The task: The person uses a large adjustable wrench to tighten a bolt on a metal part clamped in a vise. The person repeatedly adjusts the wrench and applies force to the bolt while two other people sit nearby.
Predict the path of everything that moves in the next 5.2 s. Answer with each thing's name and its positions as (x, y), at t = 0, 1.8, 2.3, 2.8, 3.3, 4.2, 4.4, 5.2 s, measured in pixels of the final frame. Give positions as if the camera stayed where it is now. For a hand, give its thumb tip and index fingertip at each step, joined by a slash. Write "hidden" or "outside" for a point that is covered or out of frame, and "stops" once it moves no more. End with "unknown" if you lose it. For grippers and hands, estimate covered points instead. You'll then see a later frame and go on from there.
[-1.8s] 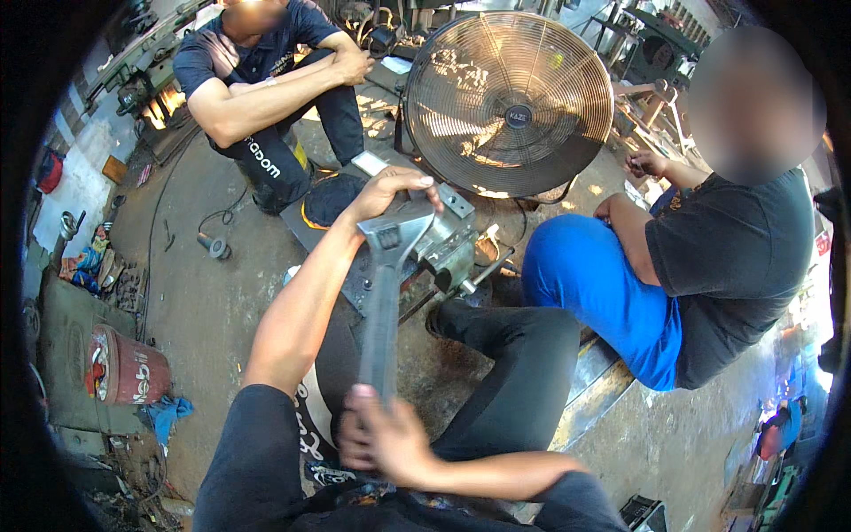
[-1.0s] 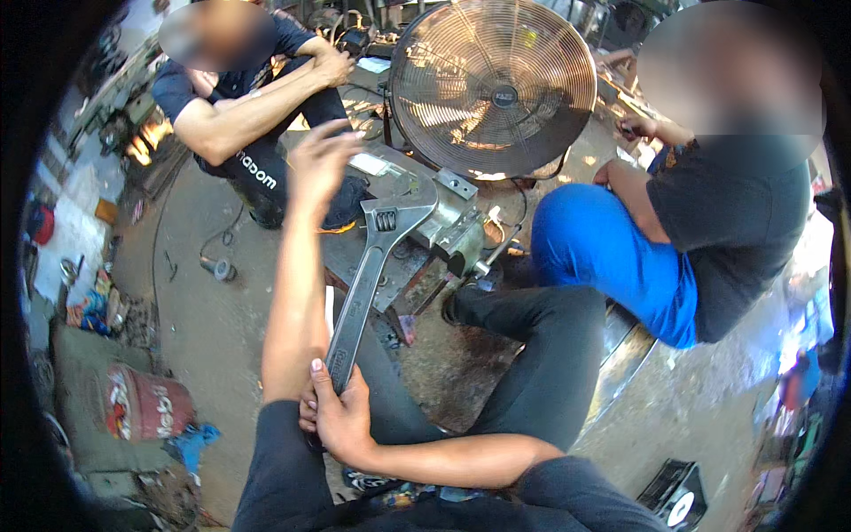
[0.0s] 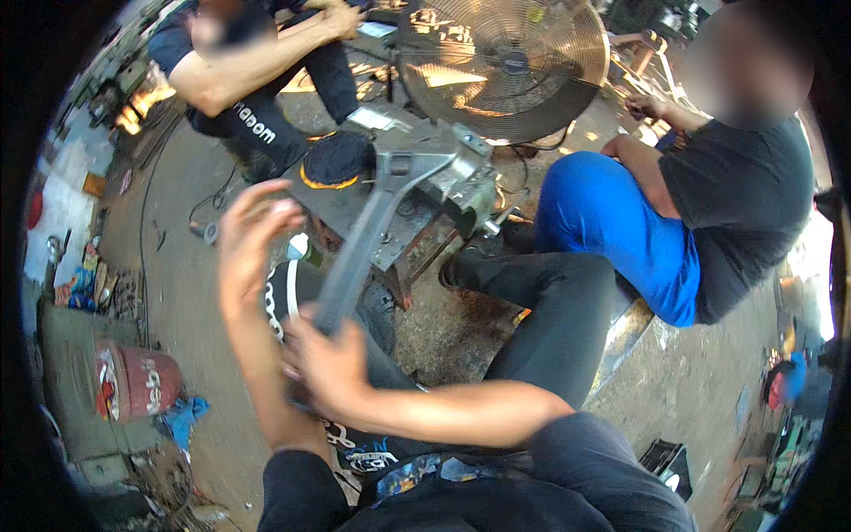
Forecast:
large adjustable wrench: (354, 259) (306, 163) (312, 147) (374, 267) (308, 133) (333, 253) (345, 267) (323, 132)
left hand: (280, 213)/(281, 193) (196, 172)/(203, 189) (227, 150)/(219, 155) (270, 394)/(296, 417) (213, 126)/(199, 138) (221, 333)/(236, 356) (250, 364)/(268, 380) (243, 109)/(236, 121)
right hand: (290, 310)/(301, 312) (374, 172)/(384, 113) (384, 166)/(380, 136) (404, 200)/(376, 185) (361, 148)/(364, 143) (390, 194)/(375, 182) (389, 214)/(367, 196) (357, 143)/(376, 130)

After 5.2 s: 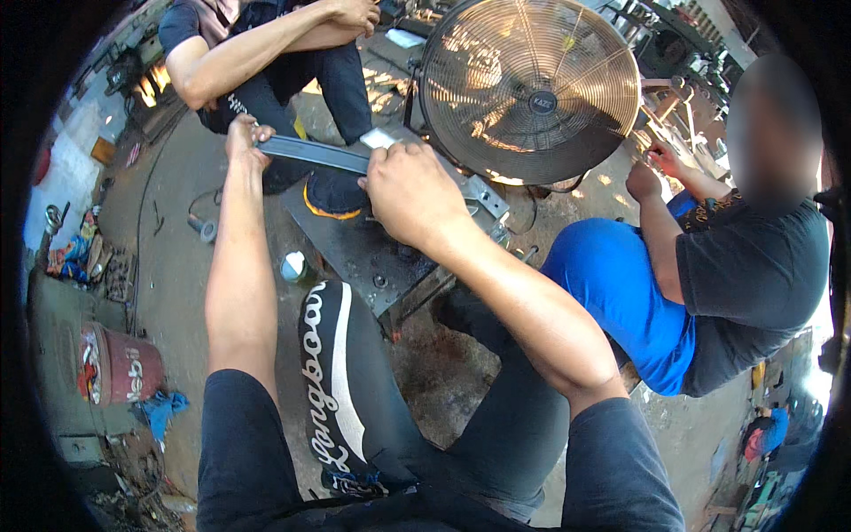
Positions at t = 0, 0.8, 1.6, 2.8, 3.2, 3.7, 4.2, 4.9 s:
large adjustable wrench: (332, 157) (352, 315) (413, 347) (213, 154) (333, 182) (376, 99) (546, 95) (530, 162)
left hand: (252, 115)/(245, 127) (225, 316)/(236, 318) (471, 202)/(457, 199) (227, 332)/(211, 326) (385, 172)/(394, 168) (450, 195)/(413, 132) (507, 211)/(457, 133) (494, 225)/(467, 166)
right hand: (366, 183)/(388, 169) (310, 462)/(301, 423) (430, 520)/(412, 485) (230, 169)/(238, 151) (243, 196)/(244, 190) (246, 22)/(250, 5) outside/(596, 3) (584, 116)/(585, 121)

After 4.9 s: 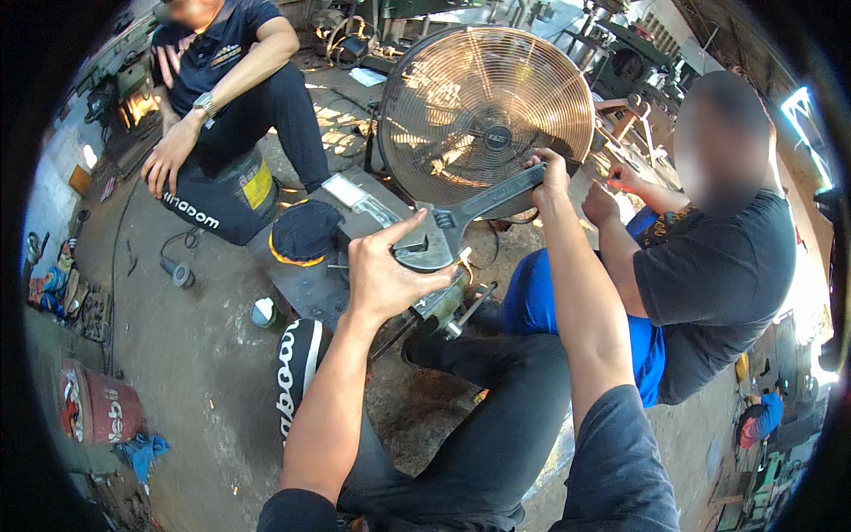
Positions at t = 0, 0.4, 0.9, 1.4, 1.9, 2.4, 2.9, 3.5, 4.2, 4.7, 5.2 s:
large adjustable wrench: (484, 201) (486, 200) (481, 201) (483, 200) (490, 210) (503, 248) (508, 279) (469, 187) (511, 277) (503, 336) (518, 308)
left hand: (448, 268)/(420, 212) (443, 271)/(417, 214) (438, 274)/(415, 217) (434, 253)/(428, 202) (432, 262)/(434, 204) (428, 278)/(453, 225) (423, 294)/(458, 245) (429, 254)/(415, 198) (427, 292)/(461, 246) (410, 309)/(464, 276) (431, 299)/(469, 261)
right hand: (537, 148)/(539, 153) (538, 150)/(535, 154) (522, 160)/(534, 164) (516, 168)/(520, 172) (531, 182)/(537, 188) (569, 231)/(572, 241) (582, 277)/(584, 288) (504, 143)/(508, 142) (584, 281)/(590, 290) (573, 359)/(575, 388) (600, 327)/(604, 345)

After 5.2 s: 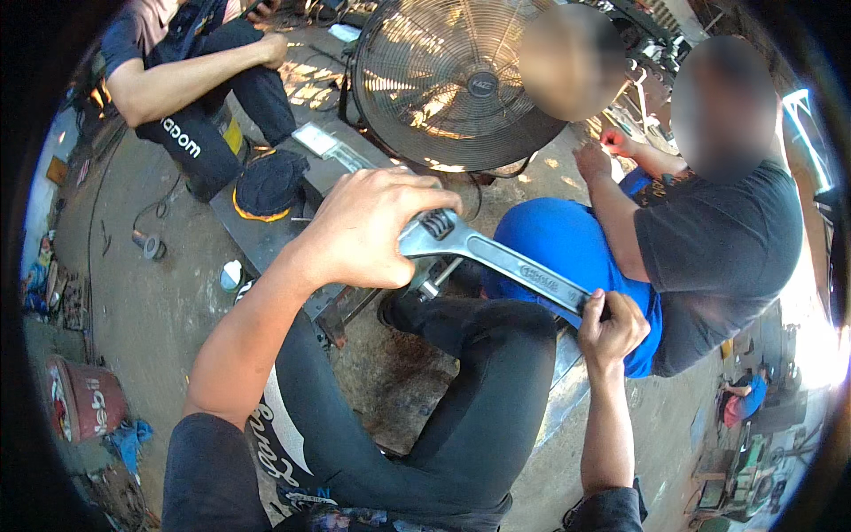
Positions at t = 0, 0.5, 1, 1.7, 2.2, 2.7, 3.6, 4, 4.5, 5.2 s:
large adjustable wrench: (505, 261) (448, 124) (484, 178) (498, 289) (436, 352) (453, 342) (494, 178) (493, 280) (436, 346) (364, 379)
left hand: (402, 249)/(447, 204) (415, 194)/(386, 129) (400, 223)/(421, 157) (415, 254)/(419, 202) (372, 276)/(404, 231) (378, 265)/(397, 218) (404, 223)/(400, 135) (389, 250)/(427, 192) (363, 267)/(382, 223) (327, 283)/(376, 243)
right hand: (597, 288)/(600, 307) (511, 75)/(505, 68) (562, 158)/(566, 166) (566, 376)/(554, 371) (455, 455)/(448, 436) (501, 442)/(521, 416) (570, 173)/(568, 165) (550, 339)/(572, 334) (463, 470)/(465, 452) (325, 498)/(345, 488)

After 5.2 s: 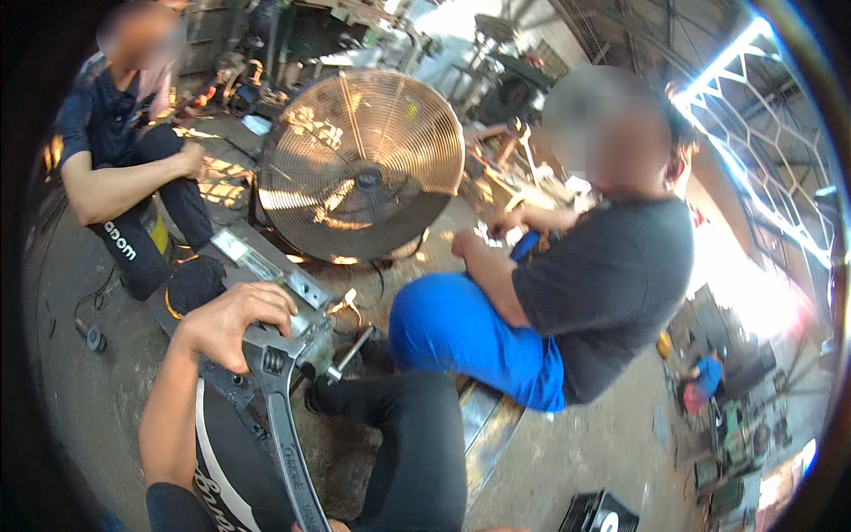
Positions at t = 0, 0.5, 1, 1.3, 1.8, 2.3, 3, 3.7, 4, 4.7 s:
large adjustable wrench: (289, 446) (367, 416) (390, 306) (389, 332) (389, 355) (384, 334) (381, 320) (350, 433) (343, 427) (394, 354)
left hand: (248, 372)/(280, 337) (289, 358)/(300, 315) (312, 319)/(295, 295) (307, 329)/(298, 294) (306, 336)/(297, 305) (308, 333)/(296, 298) (300, 327)/(289, 288) (294, 356)/(319, 315) (295, 362)/(308, 338) (313, 330)/(309, 301)
right hand: outside (424, 526)/(412, 497) (473, 303)/(483, 295) (477, 365)/(487, 359) (481, 392)/(483, 384) (463, 359)/(463, 351) (453, 341)/(472, 338) (380, 518)/(413, 496) (382, 514)/(410, 492) (476, 392)/(480, 372)

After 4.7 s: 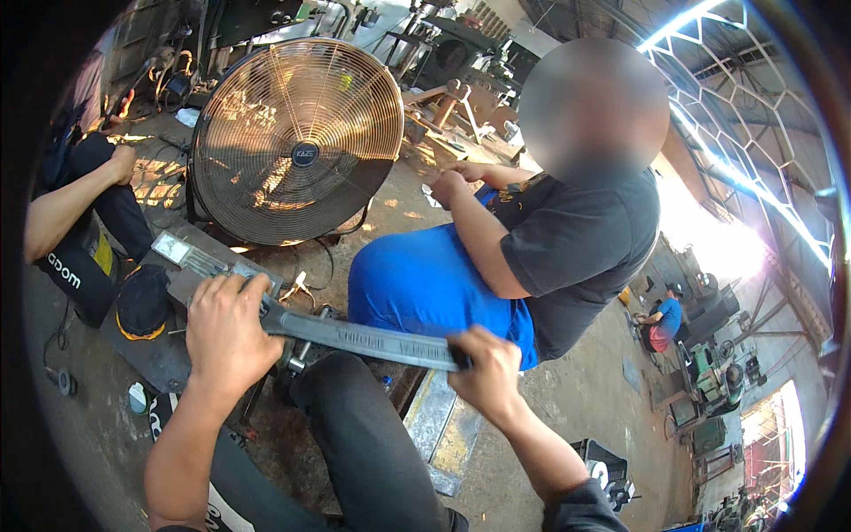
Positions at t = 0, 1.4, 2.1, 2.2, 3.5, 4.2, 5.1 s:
large adjustable wrench: (356, 338) (297, 436) (238, 464) (240, 465) (334, 305) (276, 452) (245, 465)
left hand: (266, 327)/(257, 296) (235, 360)/(263, 331) (232, 363)/(230, 326) (232, 363)/(230, 326) (256, 327)/(226, 286) (218, 369)/(232, 325) (212, 372)/(225, 330)
right hand: (449, 365)/(450, 343) outside/(346, 529) outside outside (423, 325)/(425, 311) outside outside

